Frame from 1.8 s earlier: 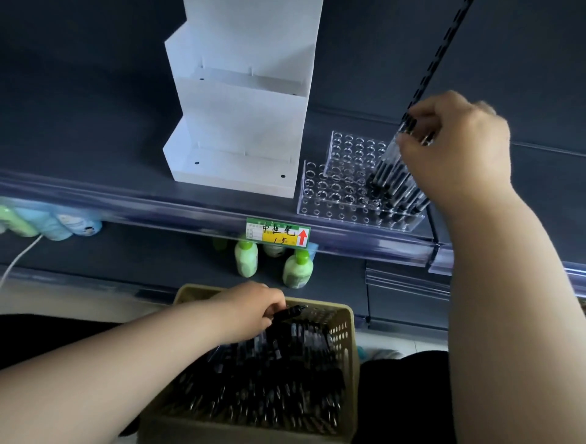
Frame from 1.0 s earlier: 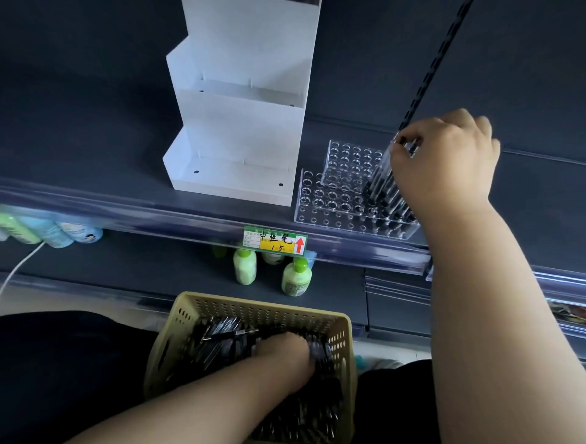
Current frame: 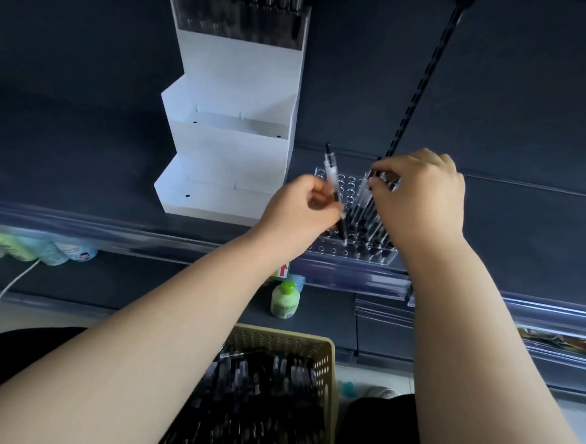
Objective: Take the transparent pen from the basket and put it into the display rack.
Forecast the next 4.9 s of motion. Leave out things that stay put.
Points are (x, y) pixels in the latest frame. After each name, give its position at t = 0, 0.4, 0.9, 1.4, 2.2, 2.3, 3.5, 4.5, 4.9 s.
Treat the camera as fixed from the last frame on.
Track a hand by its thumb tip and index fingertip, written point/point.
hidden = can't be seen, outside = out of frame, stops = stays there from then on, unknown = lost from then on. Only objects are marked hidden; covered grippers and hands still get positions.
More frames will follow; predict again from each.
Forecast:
transparent pen with black grip: (335, 192) (367, 186) (366, 204) (365, 204) hidden hidden hidden hidden hidden
transparent pen with black grip: hidden hidden hidden hidden hidden hidden (224, 385) (283, 214) (316, 158)
transparent pen with black grip: hidden hidden hidden hidden hidden hidden (270, 377) (370, 197) (367, 150)
left hand: (344, 206)/(339, 196) (362, 198)/(363, 188) (358, 220)/(360, 212) (353, 222)/(352, 212) (196, 366)/(206, 356) (188, 393)/(193, 387) (210, 399)/(212, 389) (294, 234)/(290, 210) (326, 174)/(323, 158)
right hand: (381, 172)/(375, 161) (387, 168)/(375, 163) (396, 168)/(378, 157) (398, 165)/(381, 153) (286, 378)/(284, 374) (282, 409)/(281, 402) (274, 425)/(281, 440) (360, 186)/(365, 185) (381, 119)/(375, 125)

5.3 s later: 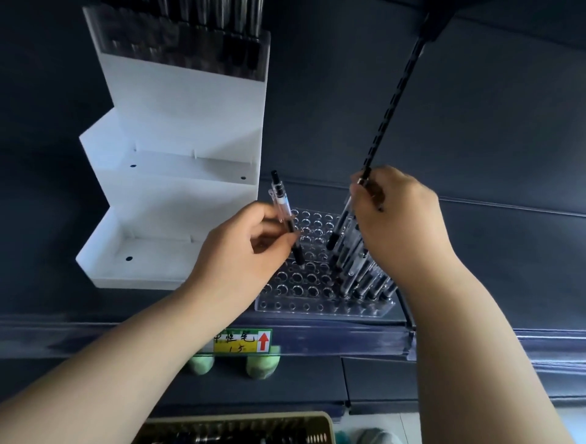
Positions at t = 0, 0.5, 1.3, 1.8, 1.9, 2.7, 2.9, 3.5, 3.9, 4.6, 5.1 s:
transparent pen with black grip: (287, 218) (280, 217) (319, 223) (345, 241) (343, 244) hidden hidden hidden hidden hidden hidden
transparent pen with black grip: (345, 214) (339, 221) (336, 229) (336, 229) (336, 229) (336, 229) hidden hidden hidden hidden hidden
transparent pen with black grip: hidden hidden hidden hidden hidden hidden hidden hidden hidden outside (292, 441)
left hand: (299, 238)/(296, 221) (293, 236)/(290, 212) (319, 244)/(327, 228) (335, 250)/(343, 233) (335, 256)/(343, 238) (307, 272)/(311, 250) (254, 351)/(259, 326) outside outside outside outside
right hand: (355, 184)/(355, 185) (349, 196)/(348, 181) (351, 197)/(338, 195) (374, 195)/(358, 195) (378, 193)/(361, 196) (364, 240)/(357, 231) (325, 324)/(319, 312) outside outside outside outside

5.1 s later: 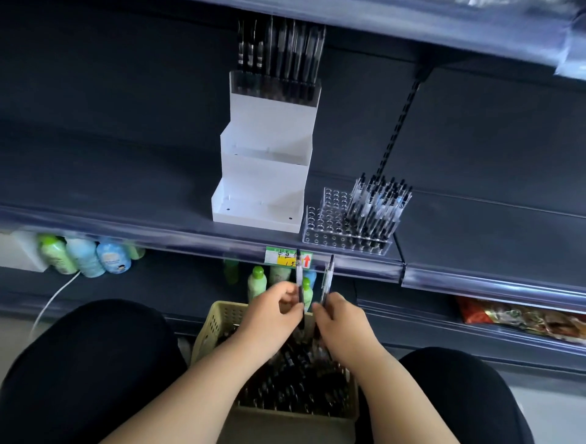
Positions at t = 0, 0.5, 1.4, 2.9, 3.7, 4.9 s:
transparent pen with black grip: (299, 287) (326, 205) (328, 189) (359, 213) hidden hidden
transparent pen with black grip: (325, 291) (391, 176) (366, 184) hidden hidden hidden
left hand: (304, 301)/(305, 290) (334, 222)/(331, 212) (339, 206)/(340, 195) (358, 224)/(356, 219) (301, 278)/(308, 264) (229, 350)/(233, 339)
right hand: (313, 300)/(320, 312) (387, 167)/(388, 174) (370, 164)/(370, 168) (371, 171)/(369, 168) (352, 249)/(350, 243) (272, 374)/(290, 375)

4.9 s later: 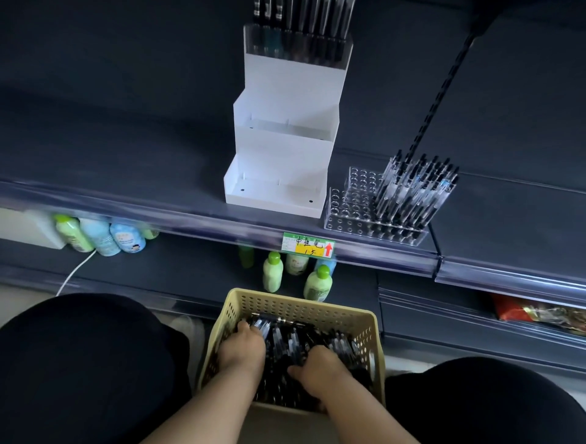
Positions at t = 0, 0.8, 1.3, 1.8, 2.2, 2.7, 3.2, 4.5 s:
transparent pen with blue label: hidden (276, 326) (299, 271) (346, 159) (342, 155) (334, 159) (336, 160) hidden
transparent pen with black grip: hidden (313, 335) (346, 266) (415, 127) (390, 153) (383, 157) (375, 174) (376, 173)
left hand: (243, 338)/(248, 326) (276, 328)/(271, 327) (308, 280)/(300, 255) (351, 164)/(348, 158) (350, 163)/(348, 155) (342, 165)/(341, 153) (345, 164)/(346, 153) (363, 182)/(360, 173)
right hand: (288, 367)/(306, 368) (306, 367)/(313, 345) (335, 270)/(348, 249) (421, 114)/(425, 111) (394, 131)/(400, 139) (388, 137)/(389, 136) (389, 144)/(380, 142) (395, 139)/(388, 134)

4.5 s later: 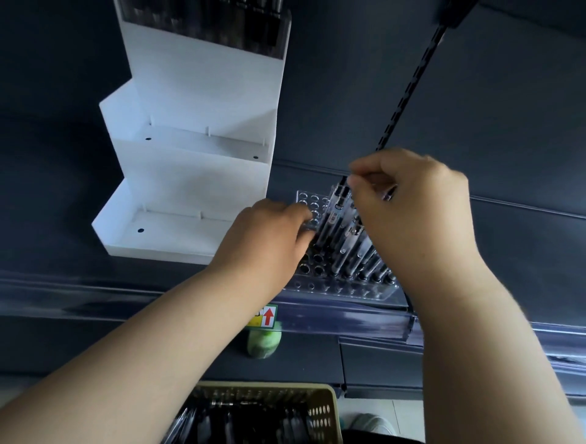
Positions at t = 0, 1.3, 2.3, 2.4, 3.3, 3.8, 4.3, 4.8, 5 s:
transparent pen with blue label: hidden hidden outside outside (235, 370) (273, 203) (281, 197) (291, 207) (298, 205)
transparent pen with black grip: hidden hidden (277, 439) (275, 437) (290, 369) (381, 182) (355, 204) (334, 227) (334, 230)
left hand: (313, 226)/(309, 210) outside outside outside (250, 420)/(240, 414) (289, 228)/(287, 223) (294, 225)/(293, 203) (301, 235)/(302, 210) (305, 234)/(310, 208)
right hand: (356, 172)/(346, 164) outside outside outside (279, 373)/(284, 367) (391, 147)/(395, 170) (354, 178)/(365, 168) (335, 196)/(333, 192) (344, 195)/(339, 200)

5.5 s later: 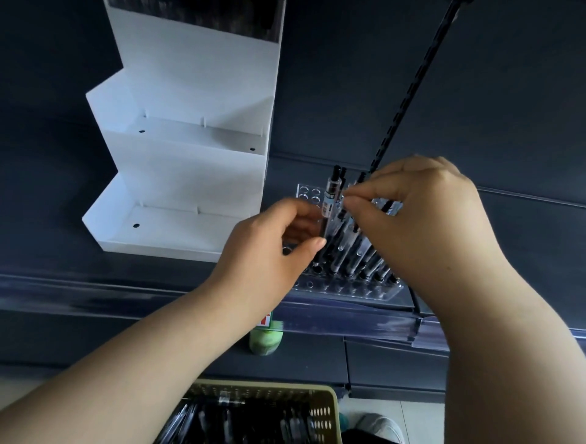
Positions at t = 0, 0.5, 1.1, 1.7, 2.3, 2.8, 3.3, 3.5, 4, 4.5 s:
transparent pen with blue label: (328, 215) (336, 233) (333, 237) hidden hidden hidden hidden hidden hidden hidden
transparent pen with blue label: hidden hidden hidden hidden hidden hidden hidden hidden (170, 441) (177, 428)
left hand: (325, 240)/(331, 219) (330, 258)/(333, 249) (330, 261)/(324, 252) (246, 366)/(258, 322) outside outside/(159, 424) outside/(156, 441) outside outside/(158, 433) outside/(182, 434)
right hand: (352, 196)/(342, 200) (371, 180)/(356, 184) (363, 185)/(349, 192) (325, 342)/(319, 319) outside outside/(305, 441) outside outside (265, 442)/(279, 436) (269, 422)/(280, 407)

